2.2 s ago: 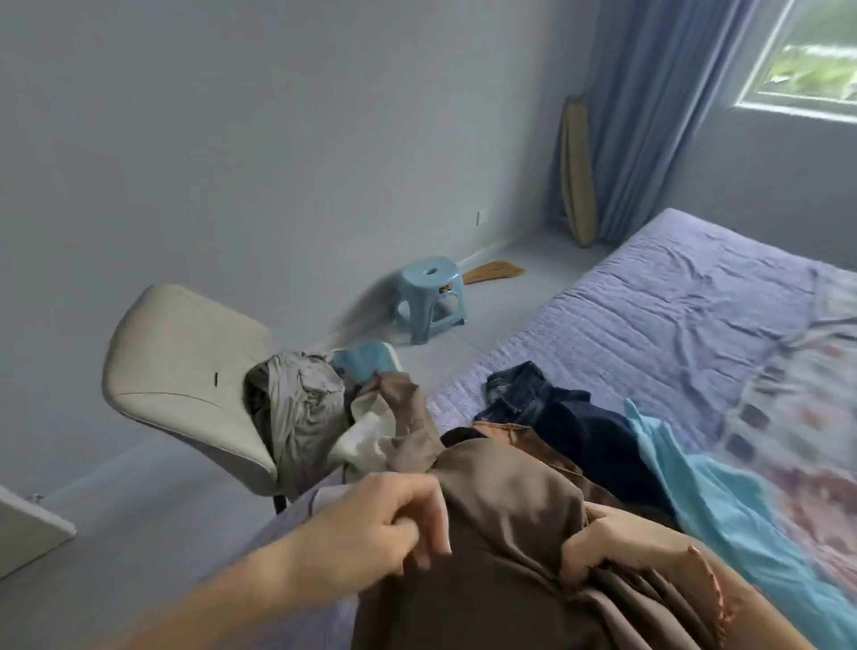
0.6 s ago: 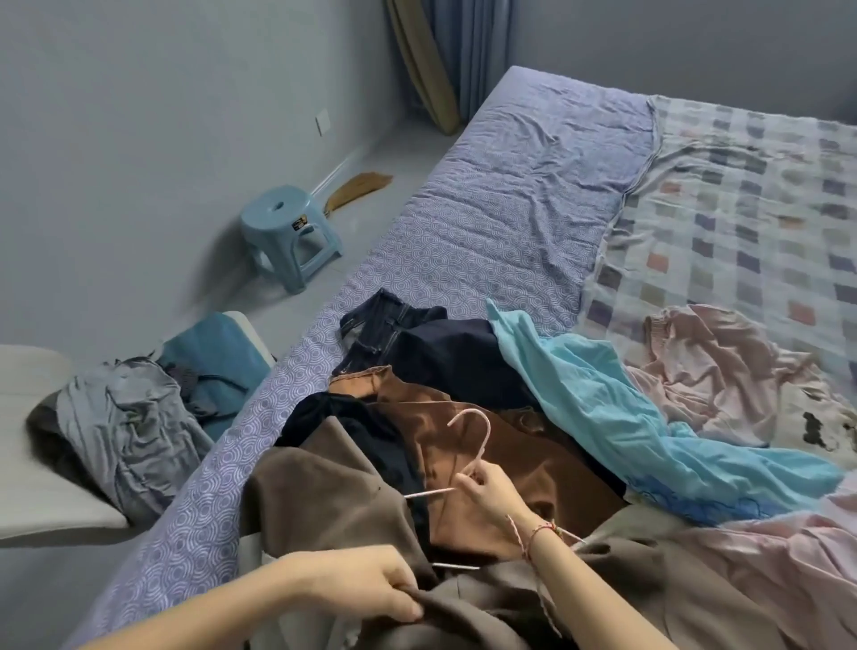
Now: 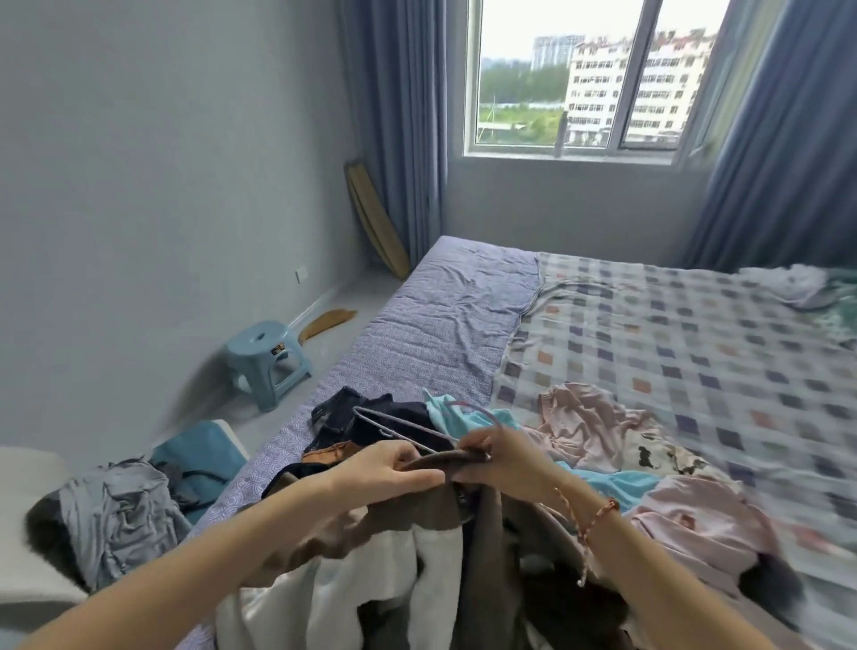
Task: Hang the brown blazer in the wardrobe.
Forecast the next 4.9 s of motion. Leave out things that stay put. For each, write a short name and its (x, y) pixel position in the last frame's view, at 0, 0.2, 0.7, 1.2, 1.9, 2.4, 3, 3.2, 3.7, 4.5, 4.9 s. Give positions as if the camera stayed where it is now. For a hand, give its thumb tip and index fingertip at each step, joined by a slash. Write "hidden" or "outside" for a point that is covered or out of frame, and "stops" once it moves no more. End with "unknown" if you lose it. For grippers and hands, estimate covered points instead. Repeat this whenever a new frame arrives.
brown blazer: (442, 556) (464, 574) (433, 632) outside (400, 634) outside (421, 620) (431, 613) (501, 593) (653, 546) (731, 441)
pink wire hanger: (435, 436) (541, 387) (709, 496) (469, 591) (427, 433) (412, 490) (406, 489) (398, 467) (506, 470) (743, 157) outside
left hand: (443, 473)/(424, 477) (444, 535)/(420, 510) (354, 463)/(357, 455) (430, 526)/(427, 539) (405, 441)/(390, 456) (404, 496)/(415, 487) (395, 506)/(392, 496) (378, 476)/(370, 459) (479, 455)/(456, 444) (677, 131)/(662, 120) outside
right hand: (448, 476)/(449, 468) (530, 432)/(527, 423) (658, 459)/(653, 482) (452, 572)/(429, 547) (594, 561)/(589, 569) (425, 553)/(443, 498) (565, 508)/(557, 504) (604, 450)/(609, 459) (558, 430)/(569, 403) outside outside

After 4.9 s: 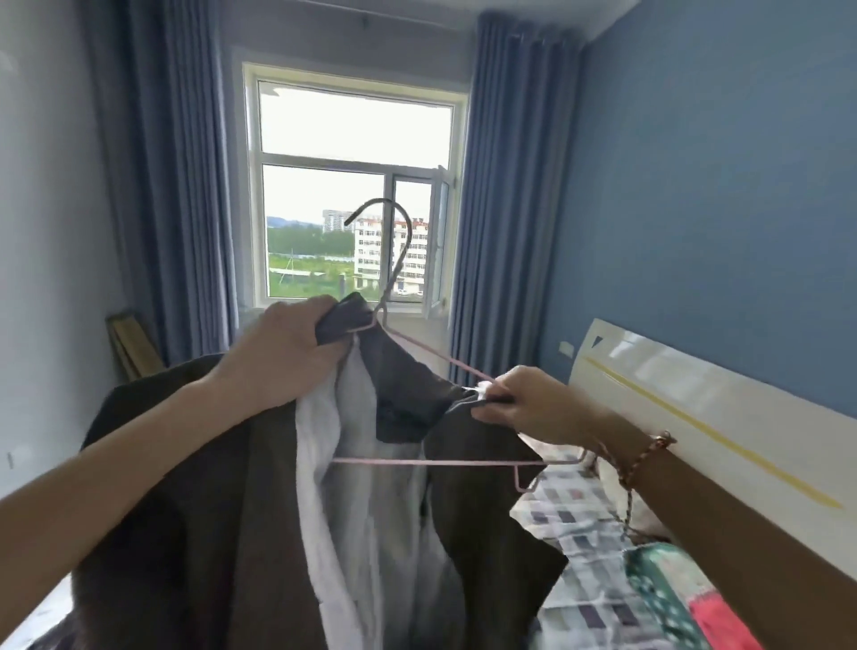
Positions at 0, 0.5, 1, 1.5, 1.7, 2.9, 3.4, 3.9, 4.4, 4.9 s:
brown blazer: (315, 503) (303, 588) (299, 609) (311, 544) (361, 537) hidden hidden hidden hidden hidden
pink wire hanger: (382, 342) (347, 412) (298, 459) (367, 402) (428, 391) hidden hidden hidden hidden hidden
left hand: (347, 329)/(340, 335) (301, 403)/(291, 404) (239, 454)/(233, 461) (322, 410)/(310, 413) (364, 388)/(360, 386) unknown
right hand: (470, 411)/(490, 426) (479, 528)/(496, 527) (460, 505)/(460, 499) (388, 507)/(399, 481) (444, 430)/(461, 421) unknown

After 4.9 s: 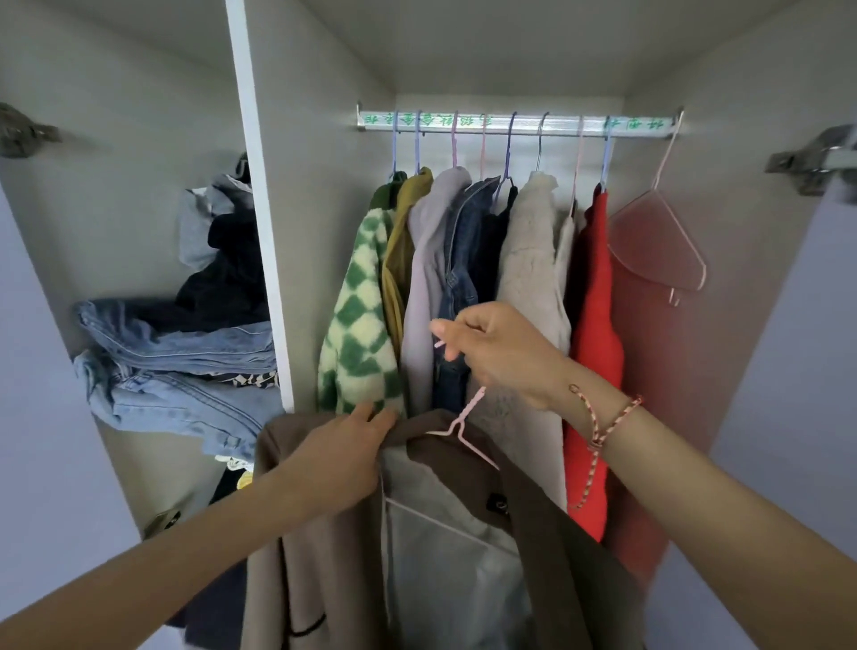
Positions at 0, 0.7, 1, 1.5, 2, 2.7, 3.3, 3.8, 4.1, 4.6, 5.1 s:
brown blazer: (435, 550) (437, 524) (441, 511) (400, 482) (423, 470) (459, 453) (602, 521) (838, 457) (759, 403) (612, 273) (610, 270)
pink wire hanger: (458, 432) (462, 398) (469, 381) (409, 304) (442, 342) (470, 322) (628, 355) outside (756, 268) (649, 121) (625, 165)
left hand: (376, 449)/(397, 412) (461, 393)/(427, 414) (464, 378)/(434, 394) (403, 299)/(394, 307) (437, 344)/(421, 352) (418, 330)/(413, 335) (569, 360)/(559, 363) (735, 248)/(761, 290) (627, 277)/(579, 261) (558, 318)/(547, 332) (607, 213)/(612, 223)
right hand: (431, 316)/(447, 354) (517, 454)/(525, 434) (542, 417)/(570, 437) (535, 436)/(560, 412) (583, 297)/(573, 308) (539, 354)/(557, 377) (637, 412)/(620, 413) (836, 278)/(830, 288) (741, 315)/(733, 320) (638, 174)/(631, 173) (614, 208)/(609, 209)

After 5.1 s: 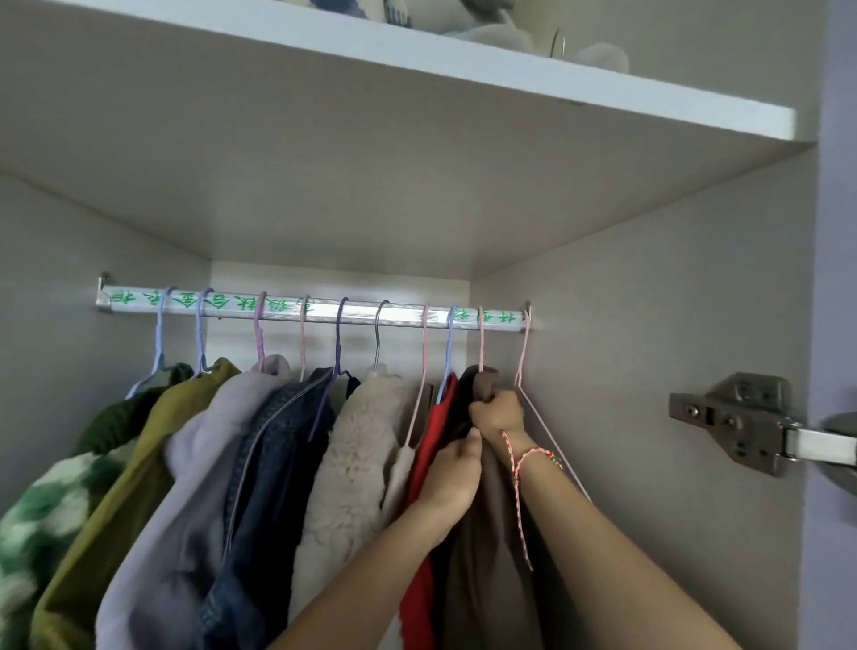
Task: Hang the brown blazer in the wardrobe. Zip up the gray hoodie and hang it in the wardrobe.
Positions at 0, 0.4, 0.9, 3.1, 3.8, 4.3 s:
brown blazer: (489, 529) (498, 617) (498, 617) hidden hidden hidden
pink wire hanger: (536, 415) (548, 429) (536, 440) hidden hidden hidden
left hand: (471, 426)/(478, 432) (475, 485)/(464, 466) (492, 484)/(484, 461) unknown
right hand: (478, 411)/(472, 410) (508, 397)/(511, 395) (524, 412)/(533, 417) unknown

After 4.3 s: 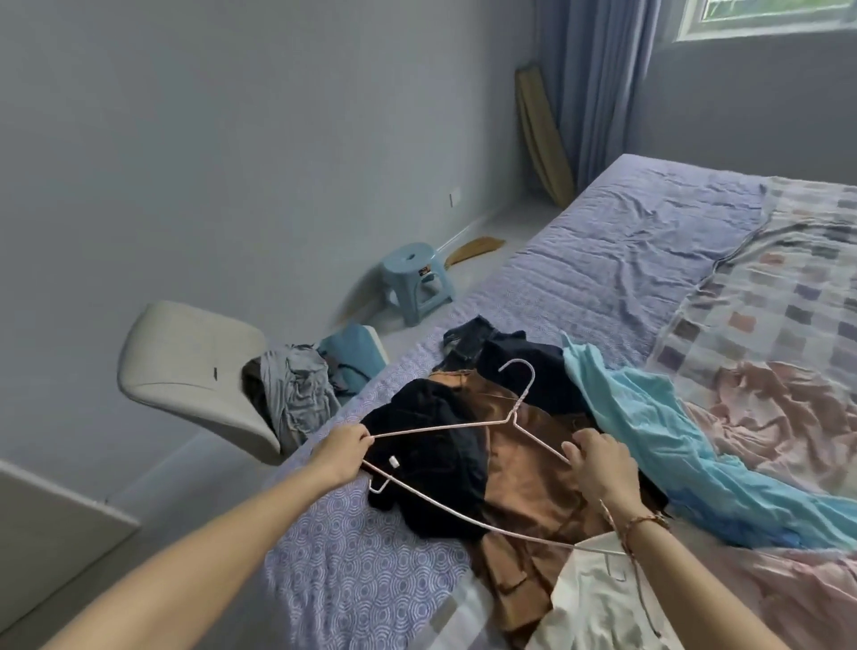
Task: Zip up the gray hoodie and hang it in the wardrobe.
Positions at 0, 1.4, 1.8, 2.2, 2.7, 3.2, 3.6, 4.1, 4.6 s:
light gray hoodie: (297, 391) (295, 395) (276, 348) (336, 399) (481, 524) outside (601, 580) outside (647, 595)
left hand: (368, 436)/(363, 447) (268, 395)/(268, 394) (290, 350)/(297, 345) unknown
right hand: (561, 442)/(567, 444) (325, 408)/(319, 413) (318, 374)/(315, 388) unknown

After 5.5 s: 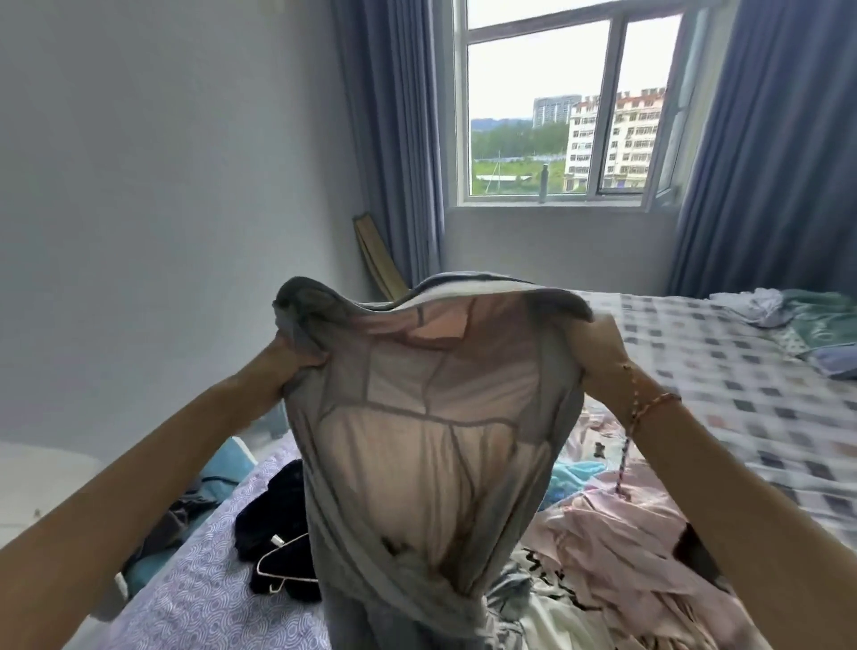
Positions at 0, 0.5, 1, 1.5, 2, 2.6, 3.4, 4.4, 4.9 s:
pink wire hanger: (288, 560) (288, 560) (288, 560) (288, 560) (288, 560) (344, 504) (304, 383) (449, 424) (405, 451)
light gray hoodie: (422, 462) (425, 448) (427, 435) (443, 434) (435, 494) (415, 473) (415, 473) (434, 485) (401, 472)

